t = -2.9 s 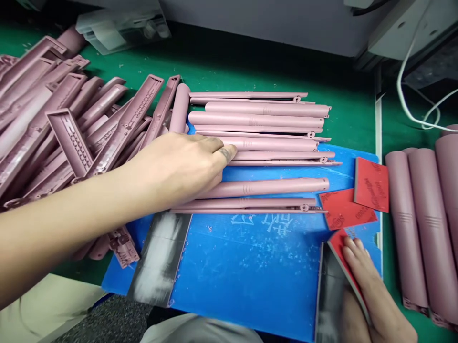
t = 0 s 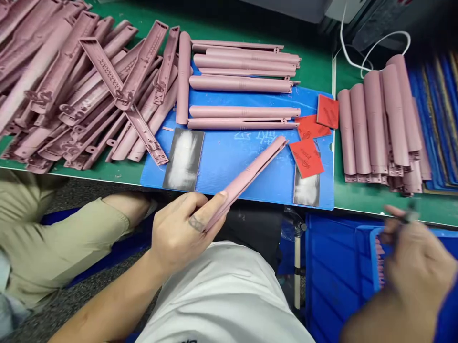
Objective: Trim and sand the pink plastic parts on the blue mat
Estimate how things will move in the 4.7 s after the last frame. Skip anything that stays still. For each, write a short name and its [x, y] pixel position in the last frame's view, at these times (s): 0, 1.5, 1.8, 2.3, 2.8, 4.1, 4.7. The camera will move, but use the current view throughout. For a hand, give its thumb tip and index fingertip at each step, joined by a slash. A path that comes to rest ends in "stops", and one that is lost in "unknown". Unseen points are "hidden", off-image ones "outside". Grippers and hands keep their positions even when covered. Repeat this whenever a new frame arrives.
pink plastic shell part: [243, 182] [244, 186] [244, 186] [235, 174] [237, 168] [231, 160] [258, 120]
red and gray sanding pad: [306, 157] [306, 157] [306, 157] [306, 157] [306, 157] [296, 131] [306, 156]
teal-handled trimming knife: [408, 215] [256, 210] [244, 222] [344, 213] [425, 205] stops
left hand: [217, 205]/[226, 196] [225, 211]/[227, 200] [224, 210]/[225, 199] [213, 198]/[213, 180] [209, 190]/[214, 171] [205, 177]/[206, 160] [228, 122]/[232, 97]
right hand: [375, 232]/[367, 210] [262, 222]/[255, 203] [255, 234]/[245, 215] unknown

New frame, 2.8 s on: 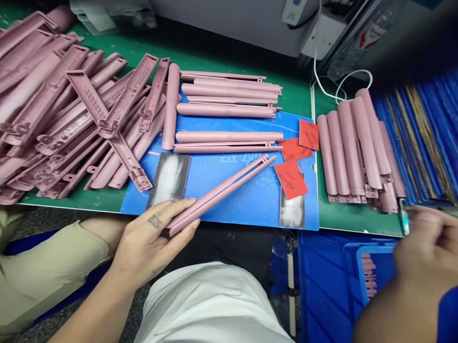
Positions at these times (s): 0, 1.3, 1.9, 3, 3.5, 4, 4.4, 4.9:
pink plastic shell part: [220, 194] [212, 186] [243, 141] [236, 142] stops
pink plastic shell part: [229, 92] [229, 92] [229, 92] [235, 92] [232, 93] [213, 130] [181, 152] [180, 183]
red and gray sanding pad: [291, 179] [276, 156] [289, 176] [288, 177] [289, 176] [283, 179] [278, 187] [269, 188]
left hand: [191, 219]/[195, 201] [187, 205]/[187, 189] [214, 145]/[218, 121] [205, 99]/[201, 98] [198, 111]/[205, 93] [160, 163]/[172, 137] [127, 192]/[118, 169] [89, 244]/[77, 219]

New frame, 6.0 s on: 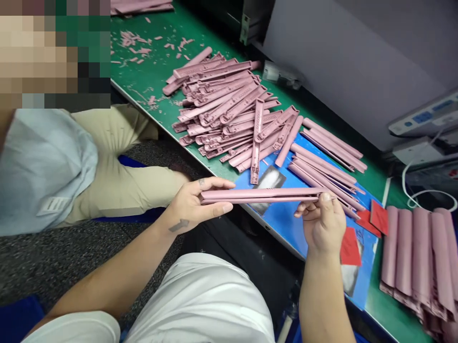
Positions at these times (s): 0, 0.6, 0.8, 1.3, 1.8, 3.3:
pink plastic shell part: [266, 195] [223, 174] [191, 166] [191, 163] [186, 152] [181, 150]
left hand: [232, 208]/[233, 188] [186, 197]/[175, 174] [183, 197]/[165, 173] [188, 194]/[166, 171] [181, 183]/[163, 165] [148, 171]/[156, 156]
right hand: [324, 193]/[315, 196] [269, 156]/[270, 154] [256, 162]/[266, 150] [193, 196]/[183, 176] [188, 189]/[178, 170] [179, 191]/[169, 178]

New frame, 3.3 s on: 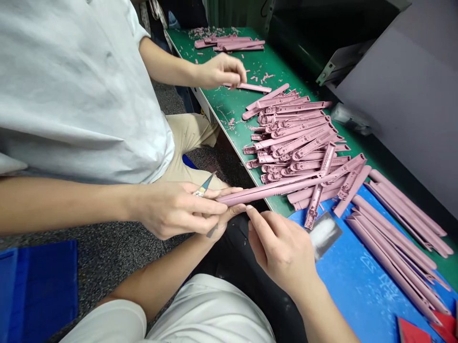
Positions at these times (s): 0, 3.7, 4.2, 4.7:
pink plastic shell part: [270, 190] [262, 70] stops
left hand: [237, 200]/[238, 183] [239, 106]/[239, 104] [357, 308]/[340, 283] [215, 137]/[219, 127]

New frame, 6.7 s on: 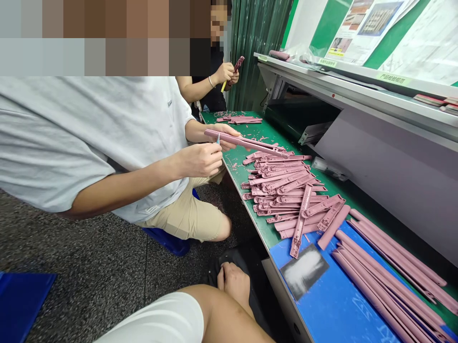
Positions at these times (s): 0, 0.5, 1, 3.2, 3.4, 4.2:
pink plastic shell part: [245, 143] [245, 143] [245, 143] [245, 143] [245, 143] [282, 273]
right hand: [226, 272]/[222, 272] [227, 272]/[223, 273] [227, 272]/[223, 274] [236, 321]/[228, 304] outside outside

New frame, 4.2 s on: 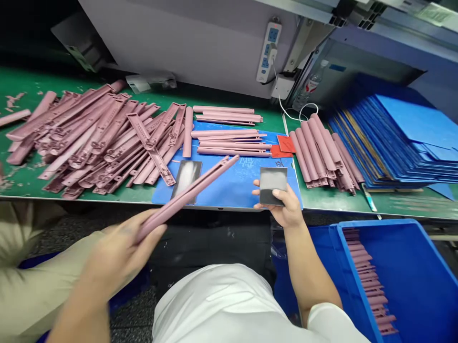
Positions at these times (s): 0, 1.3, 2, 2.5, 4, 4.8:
pink plastic shell part: [186, 198] [233, 190] [226, 196] [218, 190] [228, 142] [233, 136]
red and gray sanding pad: [273, 186] [214, 195] [244, 168] [245, 169] [286, 175] [246, 161]
left hand: [158, 227]/[159, 212] [212, 215]/[215, 202] [211, 218]/[212, 201] [202, 211]/[199, 197] [219, 139]/[213, 135] [226, 177]/[243, 161]
right hand: [275, 188]/[265, 177] [236, 199]/[214, 185] [252, 187]/[236, 171] [254, 182]/[241, 164] [290, 178]/[290, 171] [245, 168]/[245, 154]

